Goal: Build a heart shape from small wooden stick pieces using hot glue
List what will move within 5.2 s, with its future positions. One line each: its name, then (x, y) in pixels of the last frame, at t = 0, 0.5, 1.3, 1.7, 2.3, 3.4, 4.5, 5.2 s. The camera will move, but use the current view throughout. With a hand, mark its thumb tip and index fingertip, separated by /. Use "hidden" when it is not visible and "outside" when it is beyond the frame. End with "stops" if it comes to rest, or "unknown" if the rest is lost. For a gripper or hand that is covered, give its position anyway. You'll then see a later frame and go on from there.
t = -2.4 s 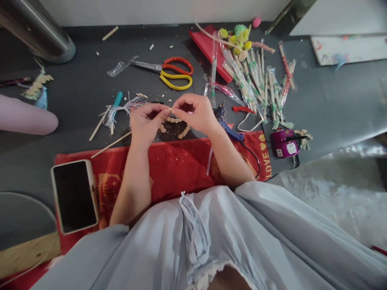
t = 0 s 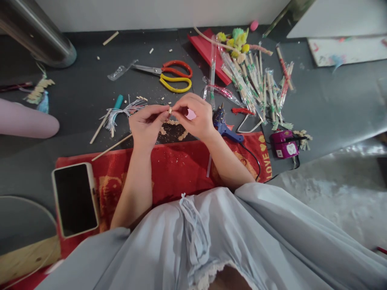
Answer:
small cluster of glued wooden stick pieces: (170, 110) (170, 110) (171, 111) (171, 112) (171, 112) (175, 110) (170, 113) (178, 104)
left hand: (171, 109)/(169, 109) (171, 110)/(168, 110) (165, 107)/(158, 108) (142, 102)/(142, 104) (139, 102)/(140, 111) (168, 111)/(164, 117) (171, 111)/(169, 120) (171, 111)/(171, 114)
right hand: (172, 111)/(171, 113) (168, 115)/(170, 109) (169, 114)/(169, 111) (169, 116)/(169, 112) (169, 115)/(169, 112) (172, 111)/(171, 111) (172, 113)/(170, 114) (176, 108)/(176, 106)

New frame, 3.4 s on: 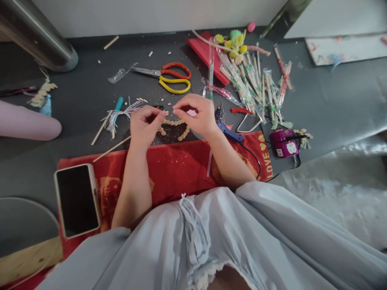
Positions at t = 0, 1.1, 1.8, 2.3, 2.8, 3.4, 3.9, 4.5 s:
small cluster of glued wooden stick pieces: (174, 110) (170, 114) (177, 105) (185, 102) (171, 109) (170, 114) (177, 110) (168, 112)
left hand: (168, 111)/(164, 118) (170, 112)/(168, 121) (170, 111)/(170, 115) (162, 109)/(160, 111) (169, 113)/(170, 110) (170, 117)/(167, 119) (123, 103)/(127, 111) (155, 105)/(156, 104)
right hand: (171, 112)/(171, 112) (171, 114)/(169, 115) (175, 109)/(175, 106) (184, 103)/(180, 100) (170, 113)/(169, 109) (166, 116)/(168, 115) (178, 111)/(176, 112) (166, 115)/(167, 113)

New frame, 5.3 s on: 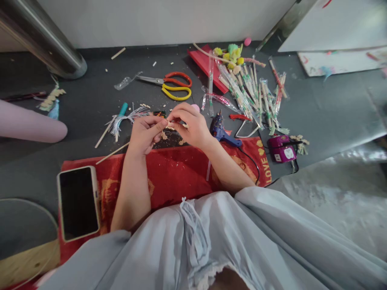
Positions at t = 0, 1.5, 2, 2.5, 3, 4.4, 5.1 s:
blue hot glue gun: (220, 132) (218, 132) (228, 124) (212, 107) (198, 116) stops
small cluster of glued wooden stick pieces: (168, 122) (164, 119) (164, 119) (159, 114) (160, 112) (163, 115) (163, 116)
left hand: (172, 121)/(167, 123) (163, 118)/(163, 122) (163, 120)/(163, 121) (160, 113)/(160, 116) (161, 110)/(159, 115) (166, 116)/(163, 120) (167, 114)/(164, 119)
right hand: (168, 123)/(167, 122) (221, 141)/(226, 133) (227, 134)/(225, 125) (205, 121)/(197, 122) (196, 126)/(191, 133) (196, 128)/(195, 139) (196, 128)/(193, 138)

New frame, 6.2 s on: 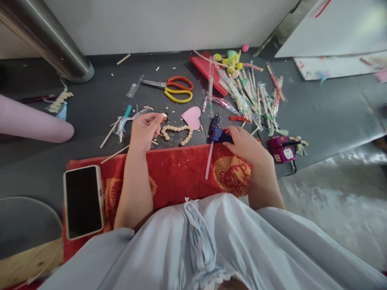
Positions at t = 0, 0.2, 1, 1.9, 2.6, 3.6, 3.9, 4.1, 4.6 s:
small cluster of glued wooden stick pieces: (164, 115) (165, 115) (165, 116) (165, 115) (166, 116) (167, 120) stops
tiny wooden stick piece: hidden hidden hidden (177, 112) (167, 116) (168, 120) stops
left hand: (167, 114)/(164, 118) (167, 115)/(165, 118) (168, 113)/(165, 119) (168, 114)/(165, 118) (168, 116)/(166, 118) (170, 119)/(166, 122) (171, 118)/(167, 123) (172, 122)/(168, 126) (170, 121)/(168, 125)
right hand: (225, 143)/(224, 132) (219, 128)/(217, 121) (183, 116)/(182, 120) (175, 113)/(176, 113) (167, 116)/(169, 117) (167, 119)/(169, 121) (167, 121)/(168, 119) (168, 125)/(166, 122) (168, 125)/(166, 122)

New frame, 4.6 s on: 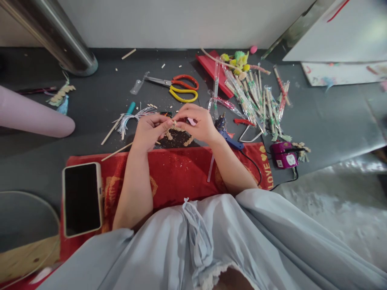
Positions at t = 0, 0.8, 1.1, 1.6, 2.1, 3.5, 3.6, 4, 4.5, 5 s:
small cluster of glued wooden stick pieces: (174, 122) (173, 120) (174, 120) (173, 118) (173, 119) (174, 119) (175, 120) (174, 120) (173, 122) (161, 111)
left hand: (176, 121)/(172, 124) (176, 121)/(170, 123) (177, 121)/(171, 122) (177, 121)/(171, 121) (175, 121)/(167, 121) (178, 120)/(170, 120) (177, 120)/(169, 121) (178, 118)/(172, 122) (178, 118)/(172, 127) (162, 105)/(161, 114)
right hand: (172, 125)/(171, 122) (173, 123)/(170, 119) (173, 121)/(173, 120) (175, 119)/(172, 119) (174, 120)/(174, 119) (170, 124)/(175, 119) (172, 123)/(178, 120) (172, 121)/(178, 121) (171, 126)/(176, 126) (182, 113)/(184, 114)

